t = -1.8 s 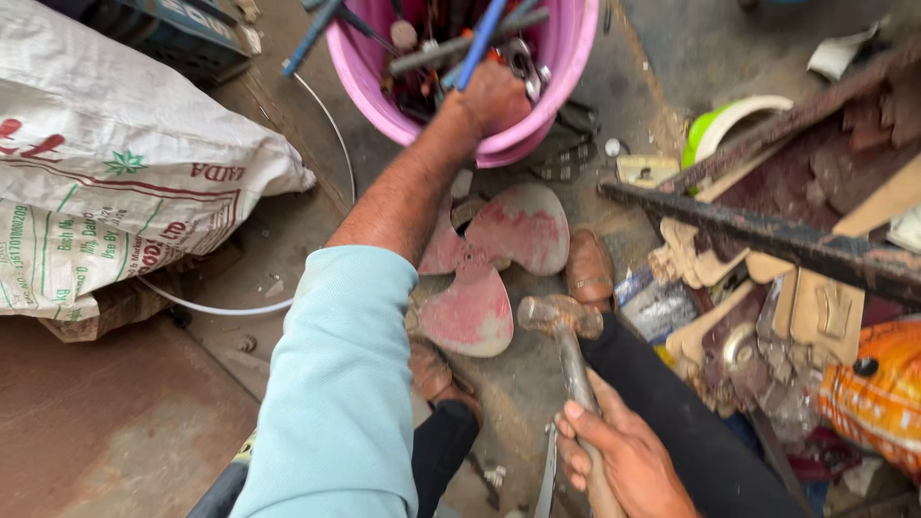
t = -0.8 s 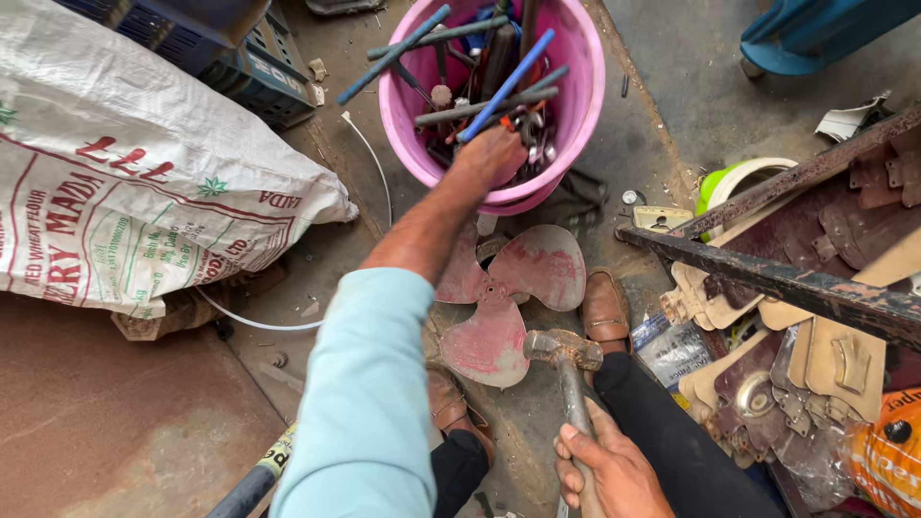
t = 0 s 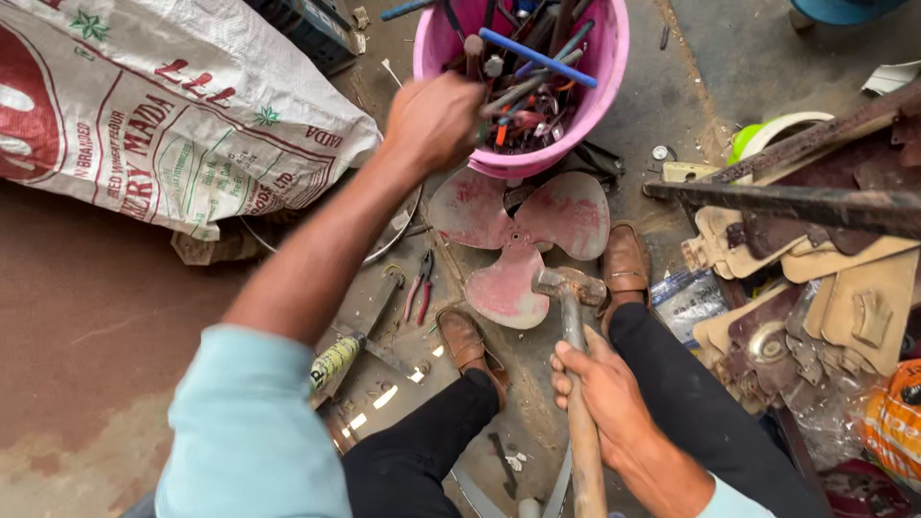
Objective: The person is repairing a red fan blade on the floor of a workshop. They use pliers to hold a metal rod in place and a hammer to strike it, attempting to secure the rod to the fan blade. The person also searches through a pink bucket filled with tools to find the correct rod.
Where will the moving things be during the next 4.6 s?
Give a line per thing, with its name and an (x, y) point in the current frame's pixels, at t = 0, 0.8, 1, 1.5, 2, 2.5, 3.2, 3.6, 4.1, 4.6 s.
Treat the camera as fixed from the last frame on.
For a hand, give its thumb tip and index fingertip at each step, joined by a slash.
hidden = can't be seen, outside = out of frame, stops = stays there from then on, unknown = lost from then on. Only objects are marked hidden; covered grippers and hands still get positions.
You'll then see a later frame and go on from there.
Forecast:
hammer: (574, 353) (556, 362) (558, 344) (567, 326) (564, 321) (567, 320) (577, 313) (572, 322) (555, 326) (528, 275)
pink bucket of tools: (521, 69) (521, 69) (521, 69) (552, 77) (541, 83) (534, 87) (528, 81) (546, 91) (553, 77) (562, 85)
thick grey metal chisel: (530, 83) (511, 106) (521, 96) (537, 106) (537, 106) (537, 106) (540, 72) (546, 82) stops
left hand: (476, 112)/(466, 118) (506, 167)/(499, 172) (487, 153)/(491, 151) (432, 102)/(404, 81) (429, 124)/(397, 104) (489, 109)/(483, 111) (509, 90)/(521, 102) (504, 102)/(496, 107) (435, 85)/(402, 81) (427, 98)/(399, 86)
right hand: (560, 346)/(557, 330) (546, 354)/(545, 333) (549, 348)/(547, 331) (562, 339)/(561, 319) (560, 334)/(560, 320) (556, 336)/(563, 318) (568, 336)/(578, 322) (563, 342)/(571, 327) (540, 338)/(559, 319) (508, 288)/(522, 291)

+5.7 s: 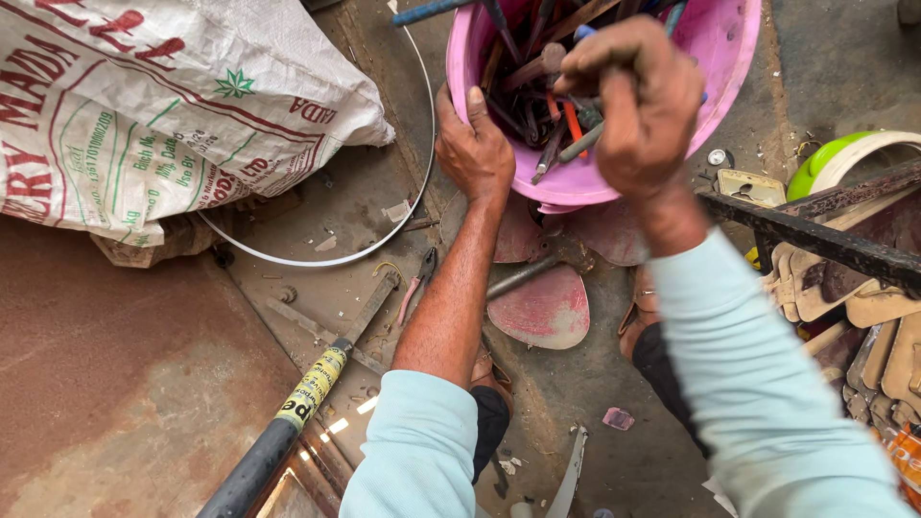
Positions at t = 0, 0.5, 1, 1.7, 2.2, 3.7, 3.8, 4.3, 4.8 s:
pink bucket of tools: (602, 79) (606, 77) (605, 84) (602, 84) (583, 77) (611, 105) (593, 102) (622, 100) (589, 70)
left hand: (472, 87)/(451, 80) (471, 78)/(451, 68) (472, 78)/(448, 67) (468, 81)/(451, 69) (459, 80)/(446, 66) (462, 82)/(449, 74) (467, 106)/(452, 102) (609, 193)/(591, 172) (557, 127)/(543, 115)
right hand: (612, 54)/(584, 58) (526, 162)/(513, 149) (581, 180)/(586, 175) (499, 66)/(494, 22) (508, 43)/(510, 41) (530, 114)/(536, 95) (588, 215)/(601, 201) outside outside/(645, 515)

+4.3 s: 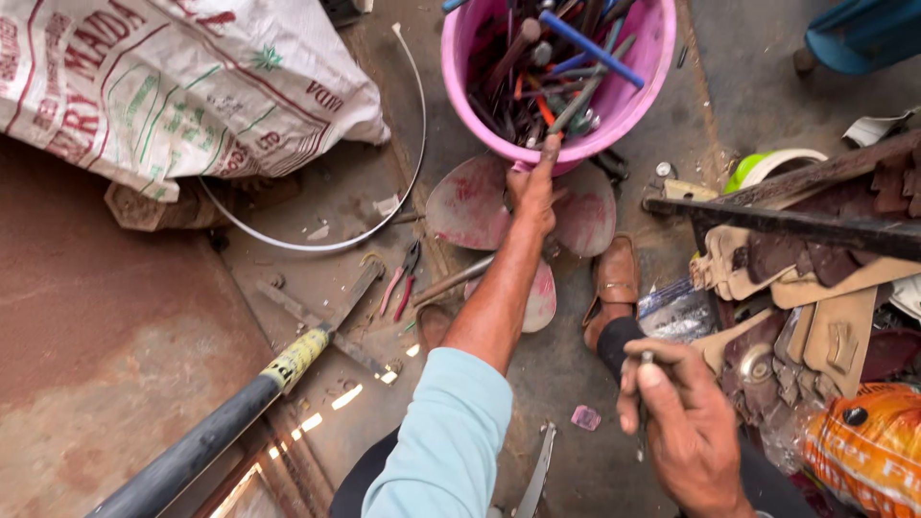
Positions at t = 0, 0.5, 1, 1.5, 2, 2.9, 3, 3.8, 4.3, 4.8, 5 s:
pink bucket of tools: (558, 60) (534, 44) (498, 101) (498, 101) hidden hidden hidden hidden hidden hidden hidden
red-handled pliers: (401, 279) (401, 279) (401, 279) (401, 279) (401, 279) (401, 279) (412, 254) (401, 276) (459, 295) (462, 289) (466, 288)
thin metal rod: (643, 396) (614, 403) (605, 352) (537, 333) (624, 325) (590, 316) (580, 322) (535, 310) (466, 255) (467, 251) (475, 253)
left hand: (554, 138)/(541, 135) (512, 90)/(503, 91) (460, 141)/(432, 133) (478, 376)/(486, 361) (409, 339)/(404, 331) (407, 290)/(395, 280) (408, 283)/(400, 274) (401, 306)/(402, 280) (431, 336)/(441, 322) (434, 324)/(438, 307) (438, 312)/(430, 294)
right hand: (651, 372)/(632, 348) (611, 375)/(585, 358) (611, 328)/(611, 306) (573, 313)/(574, 291) (611, 328)/(612, 311) (598, 340)/(588, 323) (589, 347)/(582, 330) (543, 326)/(537, 307) (475, 266)/(466, 249) (479, 259)/(471, 247) (485, 260)/(479, 251)

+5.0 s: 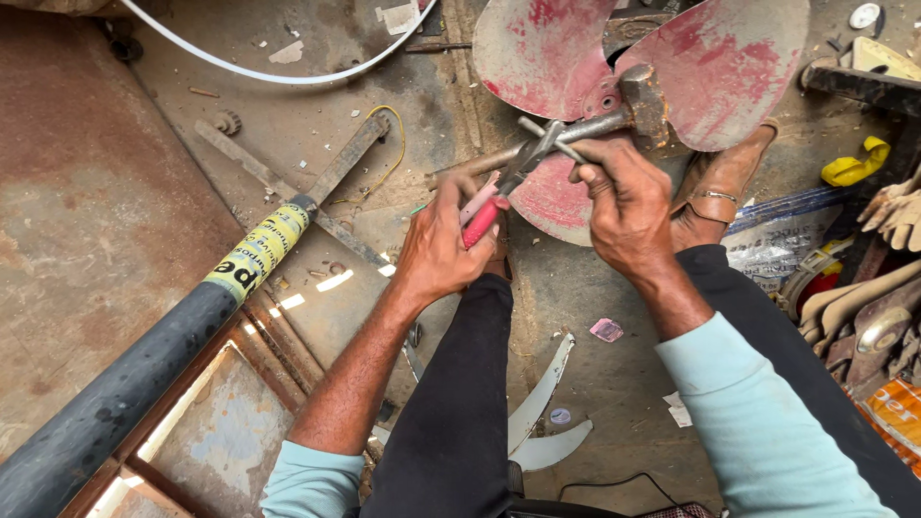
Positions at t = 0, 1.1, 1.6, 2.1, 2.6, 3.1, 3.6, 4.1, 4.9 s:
hammer: (576, 132) (667, 203) (706, 352) (681, 339) (670, 334) (666, 333) (673, 330) (681, 235) (794, 292)
red-handled pliers: (507, 183) (489, 160) (541, 132) (554, 129) (566, 135) (571, 136) (571, 146) (571, 142) (559, 137)
thin metal rod: (561, 145) (549, 121) (592, 96) (609, 95) (621, 106) (626, 109) (629, 130) (626, 126) (619, 117)
left hand: (487, 228)/(477, 200) (479, 193)/(455, 175) (497, 169)/(484, 140) (505, 167)/(496, 133) (507, 168)/(504, 139) (506, 169)/(508, 139) (507, 158)/(513, 138) (509, 146)/(513, 135) (492, 151)/(498, 139)
right hand: (581, 161)/(574, 145) (663, 189)/(651, 195) (683, 364)/(682, 350) (657, 350)/(657, 342) (646, 343)/(649, 337) (642, 339)/(646, 333) (647, 339)/(656, 331) (676, 267)/(661, 272) (763, 351)/(722, 303)

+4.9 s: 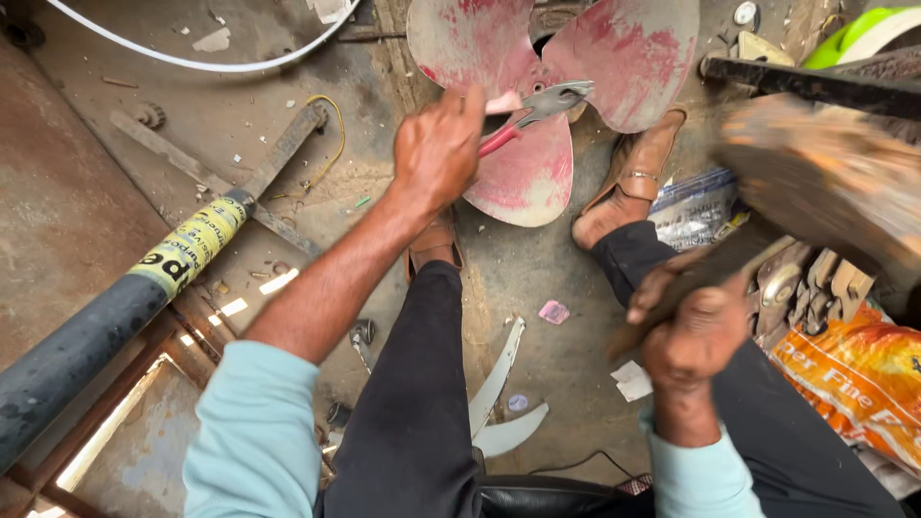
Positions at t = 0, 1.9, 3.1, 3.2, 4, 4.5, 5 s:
hammer: (748, 242) (683, 300) (675, 290) (675, 293) (671, 288) stops
red-handled pliers: (524, 112) hidden (549, 50) (550, 50) (562, 57) (567, 72) (570, 62)
thin metal rod: (583, 89) hidden (600, 12) (603, 12) (617, 23) (622, 44) (626, 39)
red three-bladed fan blade: (540, 83) (564, 30) (607, 3) stops
left hand: (458, 123)/(464, 110) outside (495, 107)/(490, 62) (493, 102)/(490, 60) (492, 101)/(496, 62) (495, 112)/(500, 74) (489, 87)/(502, 56)
right hand: (722, 299)/(682, 260) (664, 344)/(654, 343) (645, 336)/(647, 331) stops

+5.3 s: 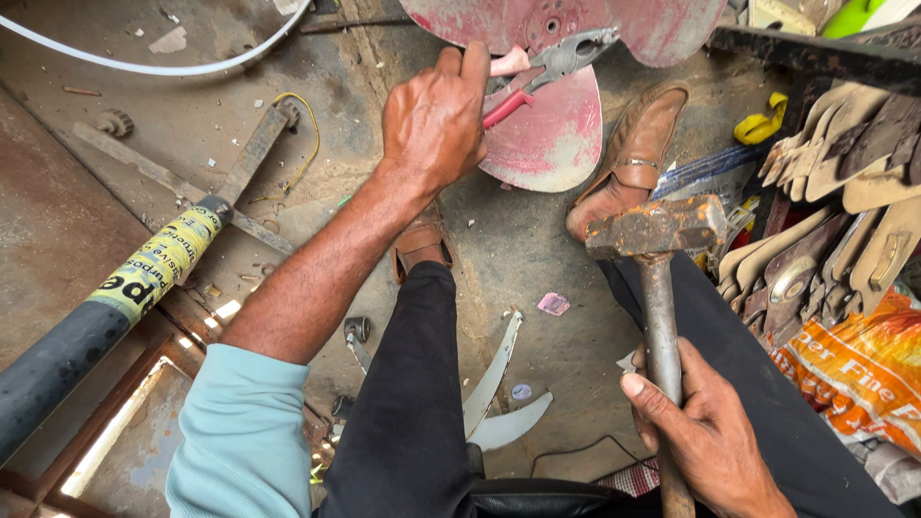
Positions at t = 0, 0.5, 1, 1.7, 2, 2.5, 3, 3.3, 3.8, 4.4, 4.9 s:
hammer: (659, 322) (656, 324) (700, 233) (658, 191) (603, 205) (565, 155) (579, 172) (596, 273) (631, 338) (621, 349) (619, 358)
red-handled pliers: (544, 68) (542, 70) (532, 81) (527, 77) (370, 86) (363, 54) (347, 65) (301, 134) (389, 176) (394, 167) (393, 168)
thin metal rod: (609, 36) (605, 40) (602, 38) (596, 35) (483, 38) (318, 41) (309, 55) (305, 61) (404, 127) stops
left hand: (460, 114)/(464, 72) (461, 95)/(468, 64) (452, 93)/(460, 77) (455, 133)/(454, 92) (394, 105)/(358, 82) (394, 85)/(362, 53) (390, 89)/(348, 60) (359, 162)/(321, 147) (415, 212)/(406, 195) stops
right hand: (626, 379)/(632, 367) (623, 379)/(629, 372) (694, 289)/(663, 285) (654, 224)/(619, 237) (603, 215)/(584, 225) (564, 176)/(549, 189) (581, 190)/(557, 213) (571, 291)/(575, 309) (613, 402)/(622, 399) (601, 387)/(597, 393) (609, 382)/(592, 385)

